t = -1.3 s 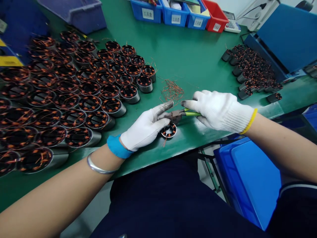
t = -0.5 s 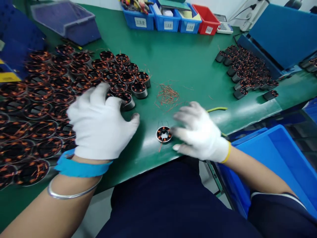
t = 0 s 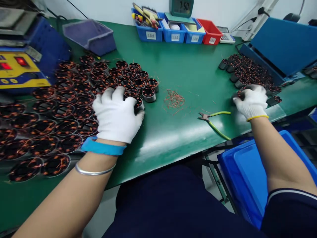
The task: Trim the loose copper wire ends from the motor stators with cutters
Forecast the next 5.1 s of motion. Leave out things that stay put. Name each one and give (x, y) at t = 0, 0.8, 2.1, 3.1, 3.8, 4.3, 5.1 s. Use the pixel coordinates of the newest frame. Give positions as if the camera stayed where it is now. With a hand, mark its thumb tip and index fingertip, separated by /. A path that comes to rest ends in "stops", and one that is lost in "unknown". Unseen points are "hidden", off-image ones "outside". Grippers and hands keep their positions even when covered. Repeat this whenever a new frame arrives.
copper-wound motor stator: (137, 104) (171, 138) (169, 138) (170, 139) (170, 139) (172, 141) (173, 141)
left hand: (149, 115)/(144, 107) (180, 143)/(164, 114) (176, 140)/(167, 114) (172, 140)/(174, 137) (173, 142)/(174, 137) (172, 142)/(176, 141) (172, 145)/(175, 139)
right hand: (233, 98)/(239, 95) (181, 132)/(182, 134) (186, 136)/(186, 134) (191, 139)/(189, 127) (177, 142)/(178, 138) (190, 136)/(192, 141) (175, 143)/(180, 145)

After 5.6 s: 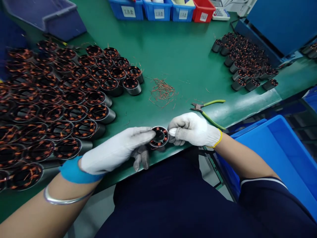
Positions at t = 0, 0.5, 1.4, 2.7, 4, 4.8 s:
copper-wound motor stator: (159, 138) (161, 137) (155, 138) (147, 133) (147, 134) (151, 125)
left hand: (159, 131)/(162, 135) (152, 140)/(142, 134) (118, 117)/(135, 127) (149, 116)/(158, 137) (152, 121)/(153, 140) (159, 126)/(158, 120)
right hand: (168, 133)/(169, 136) (171, 132)/(174, 134) (166, 132)/(168, 137) (169, 138)/(161, 135) (166, 139)/(161, 124) (214, 124)/(215, 99)

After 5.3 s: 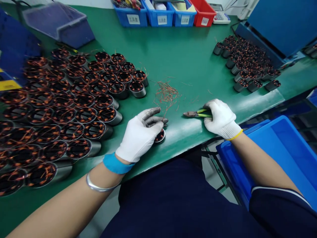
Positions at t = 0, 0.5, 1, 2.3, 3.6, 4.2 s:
green-handled wire cutters: (198, 114) (183, 115) (179, 114) (175, 115) (211, 113) (211, 113)
left hand: (166, 123)/(161, 110) (164, 121)/(158, 108) (164, 120)/(158, 107) (164, 121)/(157, 107) (161, 140)/(163, 113) (161, 139)/(161, 113)
right hand: (207, 117)/(206, 105) (194, 119)/(188, 109) (190, 116)/(188, 106) (186, 117)/(189, 111) (172, 138)/(166, 123) (173, 127)/(169, 124)

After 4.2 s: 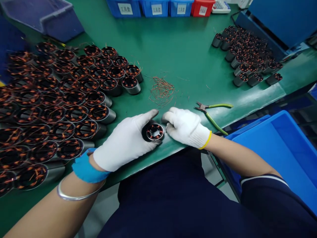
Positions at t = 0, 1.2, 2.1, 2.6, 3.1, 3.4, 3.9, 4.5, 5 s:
copper-wound motor stator: (154, 132) (155, 133) (153, 133) (153, 129) (163, 136) (154, 129) (159, 132) stops
left hand: (157, 137)/(157, 111) (163, 137)/(159, 131) (160, 134)/(151, 121) (161, 132)/(149, 119) (170, 138)/(159, 129) (166, 134)/(149, 129) (158, 124)/(155, 131) (156, 115)/(155, 118) (156, 124)/(153, 123)
right hand: (170, 125)/(166, 121) (169, 130)/(160, 121) (173, 127)/(163, 113) (172, 114)/(173, 116) (165, 116)/(167, 122) (178, 127)/(179, 119) (161, 144)/(160, 125) (156, 147)/(157, 124) (155, 144)/(160, 126)

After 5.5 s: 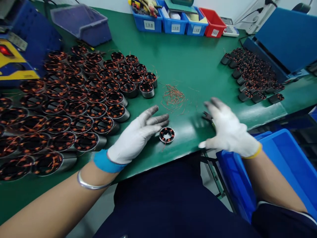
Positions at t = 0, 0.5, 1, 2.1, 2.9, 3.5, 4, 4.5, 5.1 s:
green-handled wire cutters: (211, 120) (212, 125) (204, 118) (180, 115) (175, 113) (180, 107) (209, 116) stops
copper-wound motor stator: (167, 136) (166, 136) (166, 136) (166, 136) (166, 135) (166, 136) (166, 136) (243, 97) (247, 96)
copper-wound motor stator: (118, 112) (118, 112) (118, 112) (118, 112) (118, 112) (118, 112) (125, 114) (131, 116) (151, 128)
left hand: (162, 125)/(157, 108) (166, 124)/(164, 110) (167, 124)/(164, 110) (167, 125)/(166, 109) (168, 125)/(165, 105) (167, 127)/(161, 105) (145, 116)/(141, 99) (146, 131)/(155, 115) (163, 135)/(148, 100)
right hand: (199, 148)/(205, 107) (224, 138)/(223, 125) (211, 126)/(203, 111) (193, 118)/(184, 110) (184, 111)/(178, 101) (188, 113)/(186, 102) (176, 147)/(173, 128) (236, 99)/(240, 98) (211, 91)/(215, 91)

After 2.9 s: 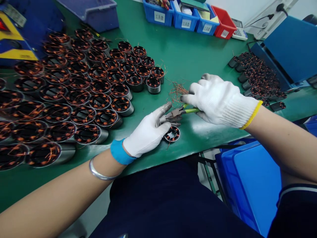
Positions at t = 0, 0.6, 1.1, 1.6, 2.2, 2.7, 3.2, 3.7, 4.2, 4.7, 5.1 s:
green-handled wire cutters: (183, 111) (189, 106) (217, 117) stops
copper-wound motor stator: (172, 134) (172, 134) (171, 134) (250, 102) (253, 101) stops
copper-wound motor stator: (122, 106) (122, 106) (130, 109) (137, 110) (155, 124) (164, 125) (162, 125) (163, 126) (164, 126) stops
left hand: (176, 123)/(172, 103) (176, 125)/(168, 102) (153, 112)/(151, 93) (153, 128)/(164, 111) (168, 132)/(157, 96) (177, 133)/(156, 98) (171, 128)/(155, 95) (171, 131)/(158, 94) (173, 129)/(156, 97) (172, 131)/(160, 99) (172, 132)/(163, 98)
right hand: (193, 110)/(186, 99) (196, 112)/(195, 101) (182, 146)/(179, 127) (243, 103)/(246, 102) (218, 92)/(221, 93) (171, 135)/(174, 121) (180, 118)/(182, 117) (174, 119)/(173, 118) (182, 122)/(182, 122) (182, 110)/(182, 112) (181, 121)/(181, 125)

